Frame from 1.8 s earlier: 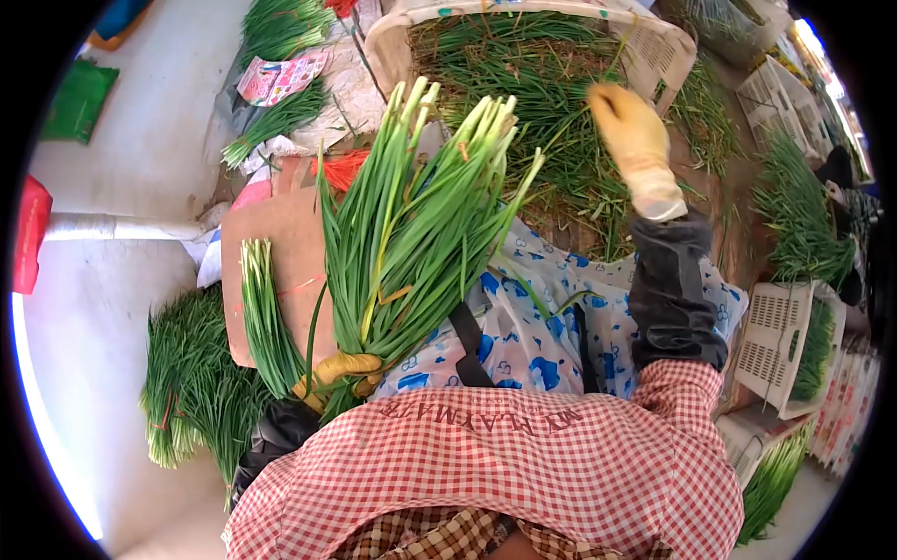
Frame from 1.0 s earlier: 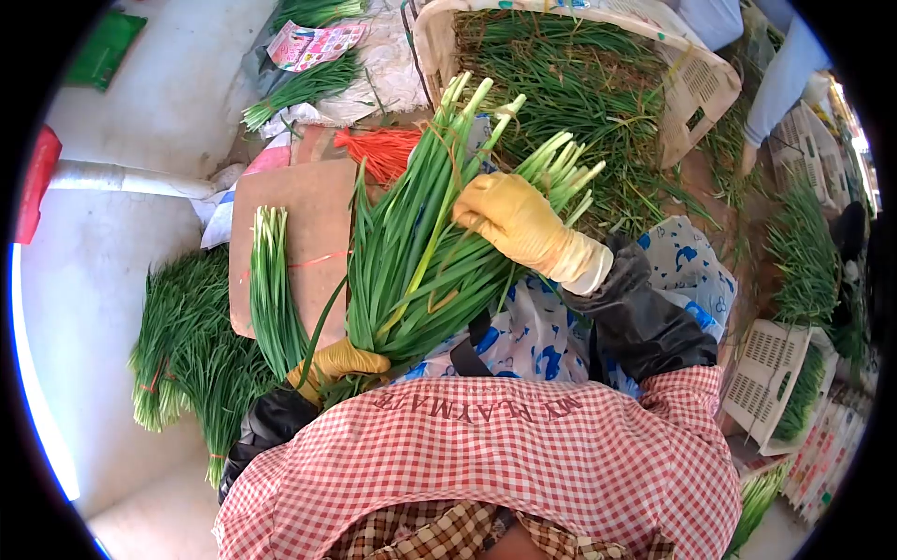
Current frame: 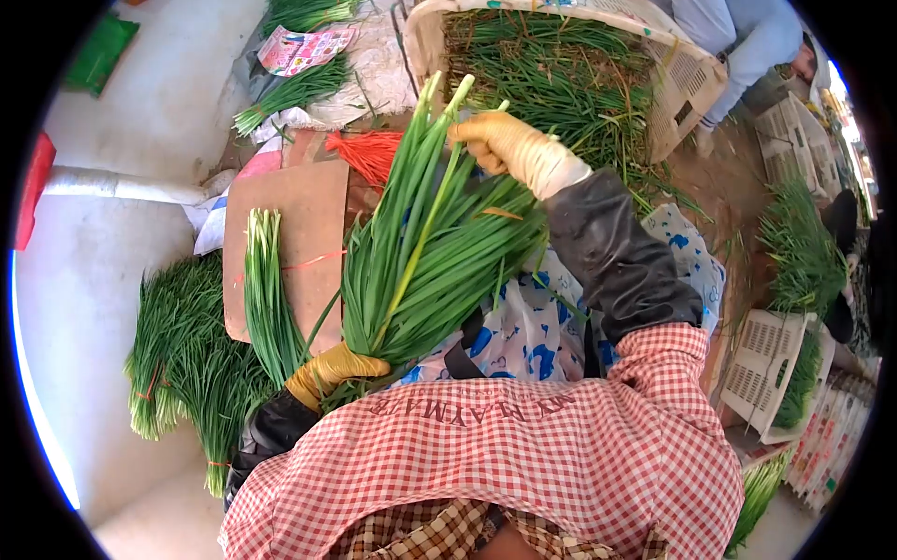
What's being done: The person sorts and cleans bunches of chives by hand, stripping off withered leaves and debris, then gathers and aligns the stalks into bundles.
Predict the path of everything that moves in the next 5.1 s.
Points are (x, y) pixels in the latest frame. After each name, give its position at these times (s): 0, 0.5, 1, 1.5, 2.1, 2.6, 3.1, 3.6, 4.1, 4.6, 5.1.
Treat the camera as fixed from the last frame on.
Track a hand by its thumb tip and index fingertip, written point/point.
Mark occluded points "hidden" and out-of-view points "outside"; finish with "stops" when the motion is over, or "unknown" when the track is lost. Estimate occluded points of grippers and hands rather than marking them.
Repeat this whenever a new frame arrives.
large bunch of chives: (421, 252) (413, 239) (441, 225) (424, 247) (472, 216) (552, 218) (639, 240) outside (630, 297) (473, 241) (519, 256)
left hand: (390, 369)/(404, 343) (386, 367)/(400, 344) (379, 372)/(392, 363) (373, 380)/(383, 378) (415, 346)/(424, 349) (456, 314)/(463, 321) (303, 358)/(306, 340) outside (401, 308)/(441, 243) (317, 293)/(326, 245) (343, 330)/(360, 268)
right hand: (450, 129)/(455, 139) (505, 152)/(515, 156) (704, 87)/(680, 74) (606, 220)/(604, 216) (613, 240)/(604, 241) (779, 70)/(782, 78) (663, 174)/(666, 175) (546, 310)/(525, 320) (656, 124)/(617, 105) (688, 196)/(685, 198) (583, 119)/(573, 108)

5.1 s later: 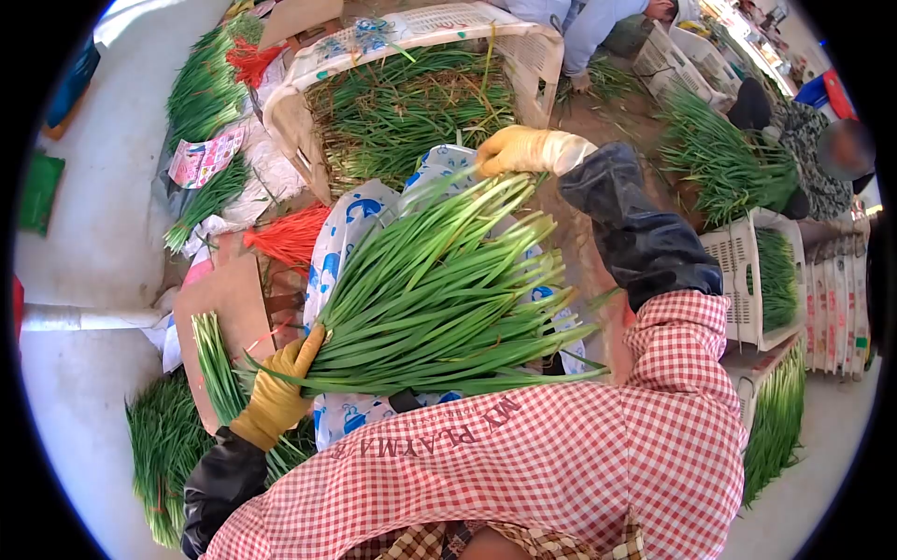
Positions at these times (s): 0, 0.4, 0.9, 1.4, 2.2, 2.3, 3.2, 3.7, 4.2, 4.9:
bunch of cleaned white-stemmed chives: hidden (362, 184) (408, 216) (399, 205) (395, 227) (402, 221) (385, 210) (380, 213) (398, 200) (383, 216)
left hand: (312, 383)/(316, 331) (234, 242)/(210, 186) (413, 231)/(420, 235) (416, 212)/(408, 207) (402, 239)/(393, 228) (403, 244)/(396, 225) (388, 223)/(389, 218) (379, 232)/(382, 226) (400, 200)/(407, 192) (388, 221)/(396, 218)
right hand: (481, 167)/(475, 158) (413, 155)/(414, 140) (438, 183)/(443, 169) (433, 163)/(433, 150) (431, 233)/(431, 226) (414, 268)/(416, 262) (414, 190)/(410, 199) (475, 131)/(474, 129) (460, 138)/(461, 152) (475, 108)/(466, 115)

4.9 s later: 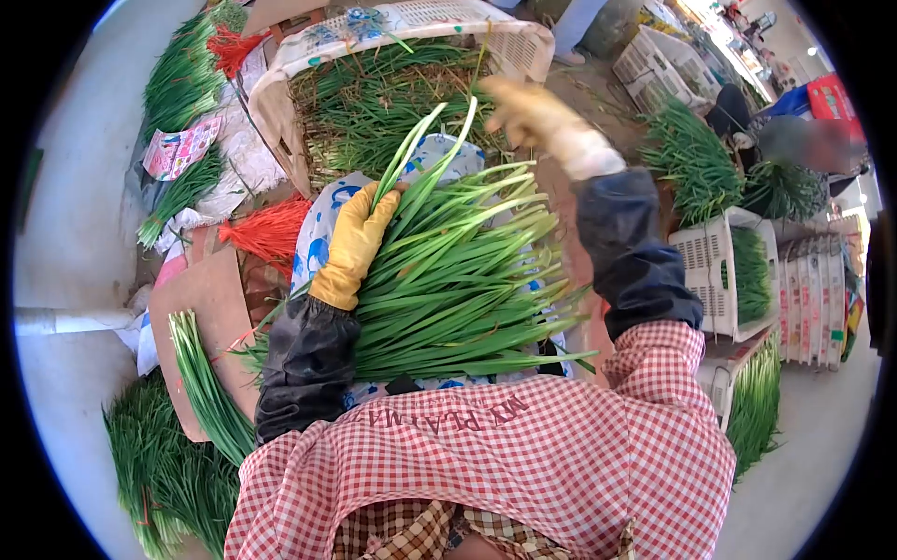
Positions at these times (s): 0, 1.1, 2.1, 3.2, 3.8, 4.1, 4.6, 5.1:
bunch of cleaned white-stemmed chives: (392, 189) (384, 178) (398, 187) (413, 155) (421, 155) (425, 185) (398, 168) (366, 172)
left hand: (399, 195)/(406, 192) (410, 193)/(411, 187) (413, 198)/(415, 189) (442, 166)/(443, 160) (445, 174)/(448, 172) (449, 201)/(442, 196) (422, 183)/(411, 158) (390, 179)/(398, 179)
right hand: (507, 84)/(492, 90) (476, 110)/(474, 96) (495, 100)/(490, 121) (481, 146)/(482, 132) (467, 180)/(482, 159) (478, 174)/(490, 172) (561, 133)/(562, 135) (507, 203)/(505, 190)

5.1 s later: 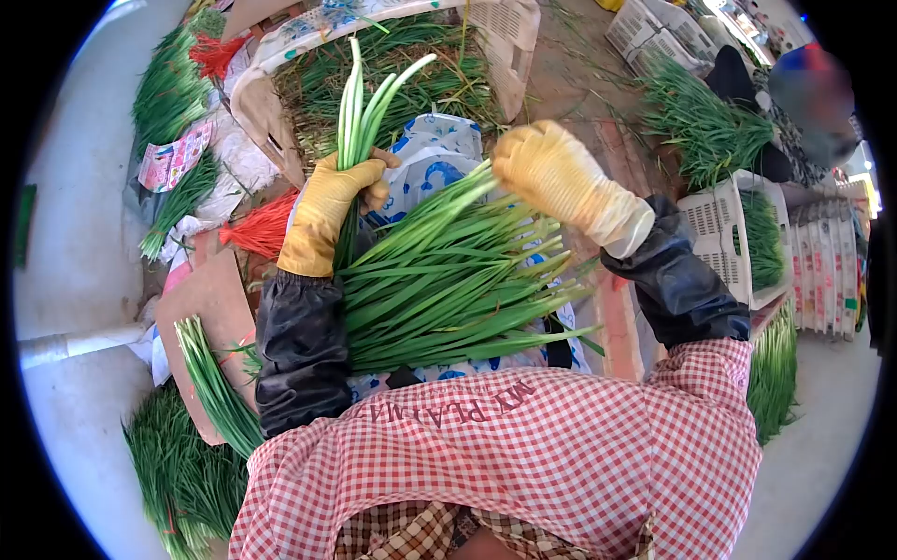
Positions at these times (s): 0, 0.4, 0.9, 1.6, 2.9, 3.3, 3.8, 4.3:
bunch of cleaned white-stemmed chives: (353, 157) (366, 166) (386, 156) (361, 141) (331, 139) (299, 142) (251, 149) (252, 98)
small handful of chives: hidden hidden hidden hidden (447, 205) (419, 170) (588, 89) (538, 25)
left hand: (380, 162)/(389, 162) (390, 176)/(415, 163) (416, 171)/(416, 154) (385, 149)/(396, 143) (356, 145)/(373, 144) (325, 141)/(347, 125) (274, 146)/(291, 136) (286, 83)/(297, 64)
right hand: (509, 180)/(507, 167) (491, 89)/(484, 70) (436, 140)/(441, 157) (631, 54)/(631, 60) (526, 169)/(504, 145) (550, 119)/(543, 115) (661, 104)/(667, 103) (595, 21)/(600, 14)

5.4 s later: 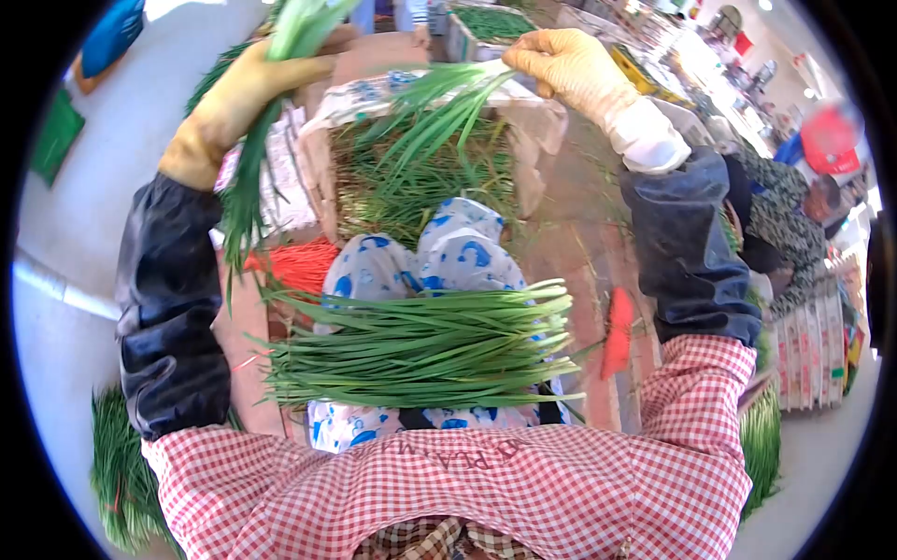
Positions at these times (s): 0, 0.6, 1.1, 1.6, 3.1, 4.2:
bunch of cleaned white-stemmed chives: (287, 56) (347, 139) (400, 202) (386, 213) (441, 226) (437, 230)
left hand: (330, 69)/(348, 54) (375, 156)/(395, 136) (418, 222)/(424, 212) (409, 226)/(409, 220) (463, 238)/(467, 227) (456, 241)/(458, 231)
right hand: (508, 56)/(512, 56) (437, 54)/(419, 77) (508, 188)/(507, 182) (547, 267)/(546, 257) (646, 162)/(633, 163) (542, 286)/(535, 278)

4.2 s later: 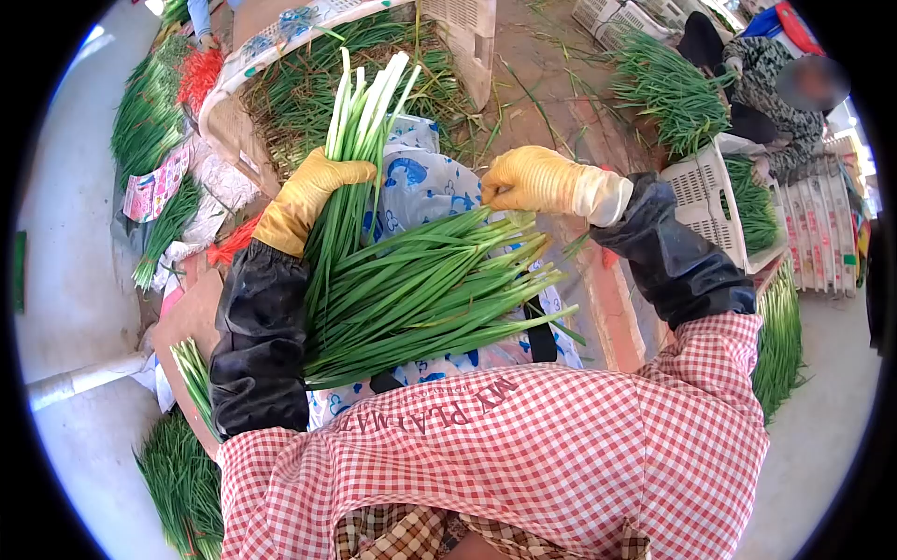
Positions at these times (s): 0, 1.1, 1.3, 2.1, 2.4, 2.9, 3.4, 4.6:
bunch of cleaned white-stemmed chives: (350, 168) (364, 181) (365, 183) (350, 178) (367, 175) (346, 182) (362, 190) (317, 180)
left hand: (375, 174)/(379, 161) (390, 188)/(388, 178) (389, 190)/(389, 183) (370, 181)/(377, 171) (397, 182)/(399, 148) (371, 177)/(375, 168) (391, 189)/(390, 185) (324, 174)/(345, 151)
right hand: (496, 205)/(487, 195) (489, 170)/(486, 159) (548, 97)/(545, 89) (508, 170)/(502, 157) (420, 87)/(419, 65) (489, 207)/(488, 196) (505, 144)/(486, 152) (356, 121)/(371, 111)

